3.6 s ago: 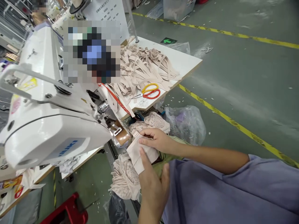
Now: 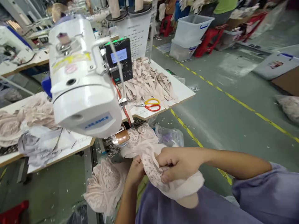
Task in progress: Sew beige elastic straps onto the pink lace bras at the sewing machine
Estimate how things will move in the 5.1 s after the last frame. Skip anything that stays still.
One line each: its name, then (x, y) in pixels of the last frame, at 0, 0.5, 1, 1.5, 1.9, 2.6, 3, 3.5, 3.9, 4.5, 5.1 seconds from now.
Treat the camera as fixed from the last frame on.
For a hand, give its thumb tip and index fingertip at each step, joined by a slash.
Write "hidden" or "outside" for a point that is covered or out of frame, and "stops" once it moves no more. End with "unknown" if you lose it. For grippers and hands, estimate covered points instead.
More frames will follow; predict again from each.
pink lace bra: (164, 171) (157, 159) (154, 159) hidden hidden (140, 142) (134, 148) (134, 149) (134, 151) (135, 144) (136, 141)
beige elastic strap: hidden (147, 89) (144, 146) (162, 156) (156, 152) (130, 123) (126, 135) hidden hidden hidden (123, 130)
left hand: (145, 155)/(145, 155) (151, 154)/(148, 161) (139, 156)/(136, 152) unknown
right hand: (166, 184)/(171, 181) (144, 90)/(145, 91) (152, 121)/(151, 130) (160, 125)/(153, 132) (151, 117)/(150, 123) (128, 123)/(130, 124) (120, 122)/(119, 122) (120, 122)/(115, 123) unknown

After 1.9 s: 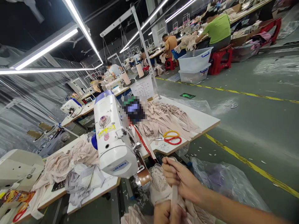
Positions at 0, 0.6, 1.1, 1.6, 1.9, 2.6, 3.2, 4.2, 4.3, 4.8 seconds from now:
pink lace bra: hidden (160, 180) (155, 187) (154, 188) (155, 190) (155, 182) (156, 179) (155, 183) (154, 183) (153, 181)
beige elastic strap: (175, 194) (149, 160) (148, 172) hidden hidden hidden (145, 167) (147, 169) (147, 169) (145, 167)
right hand: (163, 156)/(165, 161) (148, 160)/(150, 161) (141, 159)/(140, 159) (141, 159)/(137, 159) unknown

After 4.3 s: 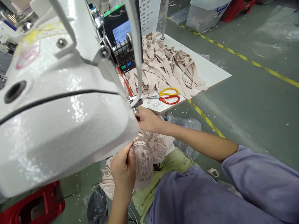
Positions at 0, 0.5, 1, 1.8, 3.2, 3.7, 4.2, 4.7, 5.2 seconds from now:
pink lace bra: (150, 152) (149, 151) (150, 150) (150, 148) (174, 161) (173, 157) (167, 175) (166, 178) (162, 199)
beige elastic strap: (138, 134) (135, 131) (133, 129) (131, 129) (189, 127) (196, 121) (156, 167) (156, 168) (151, 178)
left hand: (130, 151)/(132, 143) (129, 148)/(130, 139) (128, 148)/(127, 142) (127, 143)/(124, 143) (148, 178)/(145, 181) (126, 157)/(125, 153) (157, 175)/(153, 163) (153, 171)/(155, 176) (149, 185)/(153, 185)
right hand: (131, 123)/(130, 122) (131, 120)/(128, 120) (130, 120)/(130, 119) (129, 119)/(128, 118) (195, 106)/(199, 108) (208, 103)/(206, 109) (160, 172)/(161, 172) (159, 173)/(156, 171) (160, 195)/(159, 196)

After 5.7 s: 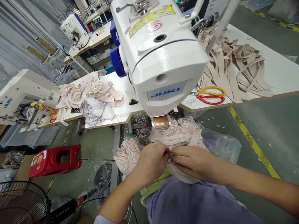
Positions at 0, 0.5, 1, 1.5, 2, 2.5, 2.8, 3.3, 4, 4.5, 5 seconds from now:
pink lace bra: (182, 169) (183, 170) (179, 159) (187, 148) (189, 150) (187, 148) (187, 140) (181, 134) (182, 131) (185, 127) (185, 126)
beige elastic strap: (170, 151) (167, 153) (169, 142) (176, 136) (180, 137) (178, 135) (174, 121) (167, 117) hidden hidden hidden
left hand: (167, 153)/(170, 154) (163, 155)/(163, 157) (167, 141)/(168, 143) (169, 141)/(173, 140) (173, 141)/(175, 142) (171, 137)/(171, 142) (163, 129)/(164, 127) (156, 127)/(162, 120) (157, 124)/(162, 118) stops
right hand: (174, 161)/(175, 165) (170, 159)/(168, 163) (172, 149)/(168, 151) (181, 134)/(178, 138) (183, 140)/(181, 144) (180, 137)/(177, 138) (174, 123)/(177, 127) (169, 118)/(166, 118) (174, 117)/(167, 111) (171, 110)/(162, 107) (172, 111)/(163, 105)

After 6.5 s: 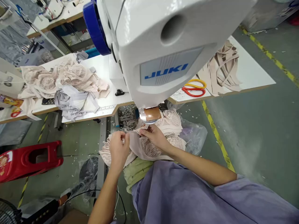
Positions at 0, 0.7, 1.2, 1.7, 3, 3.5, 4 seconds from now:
pink lace bra: (154, 146) (159, 152) (160, 156) (156, 156) (158, 146) (156, 142) (170, 144)
beige elastic strap: (133, 133) (145, 137) hidden hidden (144, 132) (137, 124) (136, 124)
scissors with red and yellow handles: (189, 88) (189, 88) hidden hidden (159, 142) (170, 139) (189, 80)
left hand: (130, 134)/(129, 135) (142, 136)/(146, 139) (142, 140)/(144, 147) (134, 136)/(138, 136) (143, 132)/(145, 136) (136, 130)/(137, 131) (138, 128)/(139, 127)
right hand: (139, 130)/(141, 130) (146, 136)/(143, 136) unknown

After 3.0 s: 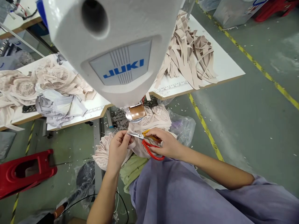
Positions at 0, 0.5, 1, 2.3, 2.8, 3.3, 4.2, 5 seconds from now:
pink lace bra: (145, 144) (143, 141) (156, 141) (156, 114) (157, 114) (159, 115) (156, 114) (158, 123)
beige elastic strap: (131, 132) (124, 125) (122, 125) hidden hidden hidden hidden (145, 98)
scissors with red and yellow handles: (147, 141) (157, 136) (169, 78) stops
left hand: (129, 132)/(132, 136) (123, 131)/(125, 131) (124, 129)/(126, 127) (133, 114)/(133, 109) (134, 114)/(133, 110) (133, 114)/(132, 109) (135, 114)/(136, 111) (131, 118)/(132, 115)
right hand: (150, 147)/(145, 136) (160, 138)/(156, 131) (166, 88)/(164, 85) (137, 94)/(138, 94) (136, 93)/(134, 92) (136, 92)/(134, 92) (138, 91)/(138, 93) (149, 97)/(147, 105)

